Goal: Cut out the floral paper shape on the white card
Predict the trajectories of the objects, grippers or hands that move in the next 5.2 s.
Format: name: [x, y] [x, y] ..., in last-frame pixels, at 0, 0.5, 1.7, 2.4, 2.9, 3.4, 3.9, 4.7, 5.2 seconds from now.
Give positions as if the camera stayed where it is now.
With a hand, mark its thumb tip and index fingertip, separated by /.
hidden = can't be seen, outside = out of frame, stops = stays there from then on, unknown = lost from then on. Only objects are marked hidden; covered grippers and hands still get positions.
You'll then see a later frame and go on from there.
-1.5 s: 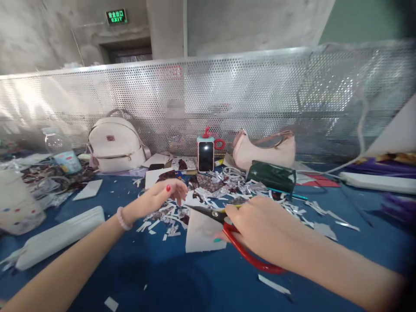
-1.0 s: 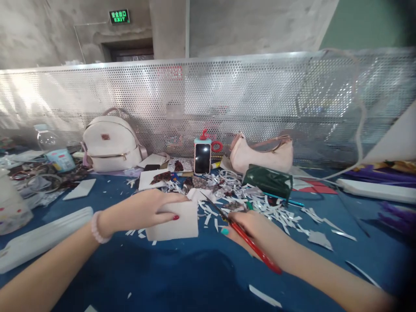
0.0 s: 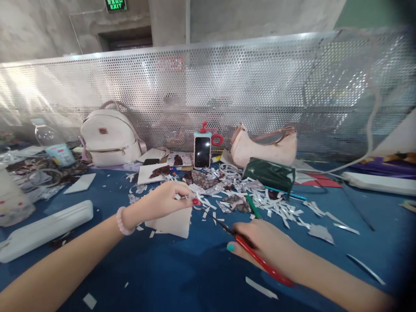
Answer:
scissors with red and yellow handles: [244, 243] [231, 226] [236, 219] [238, 227] [228, 227] [224, 222] [221, 224] stops
small white paper piece: [196, 199] [191, 198] [192, 210] [195, 208] [195, 210] [196, 207] stops
left hand: [195, 201]/[193, 210] [198, 199]/[195, 204] [189, 212]/[190, 217] [193, 203]/[196, 199] [195, 204]/[198, 199] [193, 202]/[198, 196] [194, 204]/[198, 197] [195, 204]/[197, 198] [196, 200]/[197, 194]
right hand: [226, 244]/[241, 248] [217, 235]/[237, 229] [222, 222]/[242, 227] [226, 233]/[245, 231] [218, 231]/[235, 225] [214, 232]/[233, 220] [209, 231]/[229, 221] [206, 231]/[224, 221] [206, 235]/[225, 220]

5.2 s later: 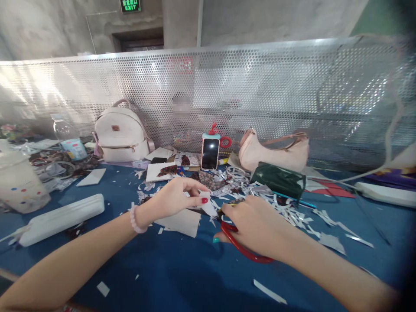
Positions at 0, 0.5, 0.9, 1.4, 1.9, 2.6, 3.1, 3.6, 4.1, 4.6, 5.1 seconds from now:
scissors with red and yellow handles: [229, 224] [229, 222] [224, 220] [225, 220] [225, 222] [230, 222] [227, 220] [244, 209] [262, 211] [262, 213] [265, 210]
white card with dark floral dress cutout: [181, 222] [181, 222] [181, 222] [181, 222] [181, 222] [181, 222] [181, 222] [181, 222] [198, 232] [214, 242] [212, 242]
small white paper piece: [209, 205] [210, 206] [209, 205] [209, 204] [208, 202] [206, 199] [206, 200] [204, 191] hidden hidden hidden
left hand: [209, 200]/[209, 194] [209, 200]/[209, 194] [210, 201]/[210, 195] [209, 201]/[210, 194] [209, 200]/[209, 194] [205, 196]/[206, 193] [206, 196]/[207, 192] [194, 182]/[192, 154] [203, 209]/[190, 206] [208, 268]/[216, 257] [200, 273]/[221, 230]
right hand: [217, 235]/[235, 222] [219, 235]/[241, 223] [210, 231]/[232, 217] [210, 228]/[234, 221] [211, 230]/[232, 220] [219, 233]/[241, 223] [215, 229]/[236, 222] [236, 212]/[255, 215] [256, 206]/[263, 210] stops

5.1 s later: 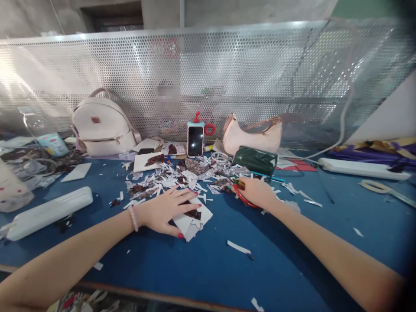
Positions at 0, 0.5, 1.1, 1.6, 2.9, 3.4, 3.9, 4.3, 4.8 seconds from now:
scissors with red and yellow handles: [239, 187] [253, 180] [257, 182] stops
white card with dark floral dress cutout: [192, 217] [191, 223] [187, 202] [183, 206] [190, 198] [185, 201] [183, 220] [179, 231] [179, 232]
green craft knife: hidden [242, 192] [242, 192] [238, 185] [234, 181] [239, 175] [236, 173] [207, 211] [206, 213]
left hand: [183, 242]/[201, 208] [179, 251]/[201, 210] [190, 231]/[189, 177] [189, 241]/[184, 175] [186, 202]/[189, 181] [183, 192]/[185, 182] [185, 205]/[190, 200] [183, 217]/[186, 212] [183, 218]/[192, 205]
right hand: [232, 185]/[241, 189] [247, 179]/[253, 182] [242, 181]/[247, 186] [236, 186]/[244, 191] [239, 186]/[239, 186] [244, 184]/[243, 184] [247, 183]/[241, 180] [221, 202]/[216, 204] [218, 205]/[216, 207]

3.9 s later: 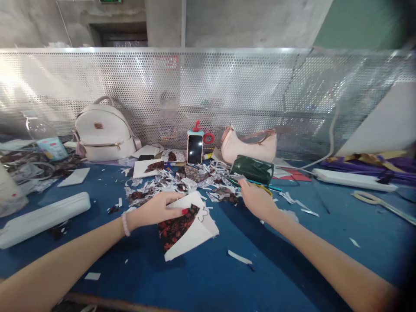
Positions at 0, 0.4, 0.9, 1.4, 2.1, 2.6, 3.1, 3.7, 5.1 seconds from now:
white card with dark floral dress cutout: [186, 225] [181, 238] [181, 238] [182, 238] [182, 239] [181, 240] [181, 239] [181, 238] [197, 209]
green craft knife: [237, 179] [211, 214] [210, 217] [210, 215] [211, 214] [209, 210] [209, 210] [208, 210] [210, 194]
left hand: [187, 210]/[192, 206] [184, 223]/[187, 219] [184, 224]/[193, 212] [185, 225]/[193, 212] [185, 224]/[194, 212] [185, 225]/[194, 214] [185, 224]/[194, 214] [185, 221]/[190, 215] [186, 204]/[191, 205]
right hand: [246, 190]/[240, 188] [222, 208]/[217, 210] [219, 212]/[217, 214] [219, 212]/[218, 213] [221, 212]/[221, 214] [222, 212]/[219, 215] [220, 214]/[219, 213] [220, 215]/[218, 216] [218, 199]/[212, 200]

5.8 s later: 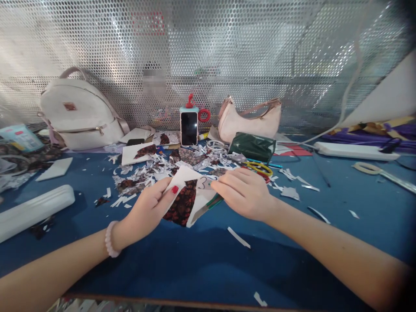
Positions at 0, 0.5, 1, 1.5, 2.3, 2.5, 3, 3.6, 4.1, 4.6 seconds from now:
white card with dark floral dress cutout: [188, 197] [192, 198] [192, 204] [186, 221] [189, 220] [189, 218] [190, 218] [190, 222] [189, 216] [189, 215]
green craft knife: [213, 201] [214, 200] [215, 210] [203, 212] [216, 193] [214, 196] [215, 199] [217, 199] [219, 200] [218, 206]
left hand: [176, 187]/[177, 197] [180, 193]/[182, 200] [183, 194]/[184, 204] [180, 199]/[188, 188] [187, 209]/[201, 208] [187, 209]/[201, 210] [185, 211]/[200, 211] [184, 216]/[200, 210] [185, 211]/[200, 208] [184, 208]/[196, 210]
right hand: [220, 186]/[212, 189] [216, 186]/[206, 186] [216, 192]/[212, 193] [207, 202]/[203, 205] [217, 190]/[222, 192] [217, 193]/[220, 194] [222, 197]/[217, 197] [228, 195]/[220, 198] [226, 195]/[220, 195] [234, 201]/[227, 208]

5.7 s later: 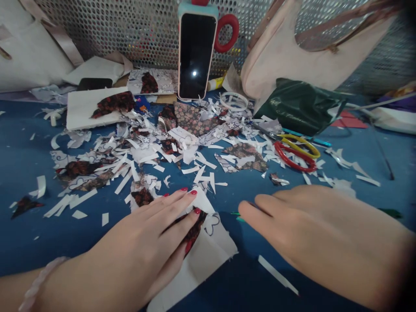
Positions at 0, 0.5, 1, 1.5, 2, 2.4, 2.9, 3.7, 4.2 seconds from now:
white card with dark floral dress cutout: [191, 246] [190, 249] [189, 251] [188, 250] [189, 250] [188, 252] [189, 252] [186, 263] [186, 269]
green craft knife: [237, 214] [236, 213] [234, 218] [229, 206] [235, 214] [234, 216] [236, 216] [234, 220] [256, 222]
left hand: [186, 237]/[203, 216] [186, 239]/[202, 217] [187, 241]/[203, 217] [189, 241]/[204, 217] [189, 241]/[203, 219] [185, 242]/[201, 218] [185, 242]/[202, 217] [182, 255]/[202, 222] [176, 264]/[204, 223]
right hand: [279, 221]/[264, 228] [280, 222]/[264, 232] [267, 211]/[256, 220] [254, 198]/[253, 210] [271, 210]/[261, 220] [271, 213]/[258, 223] [274, 216]/[260, 225] [263, 219]/[262, 230] [277, 222]/[270, 227]

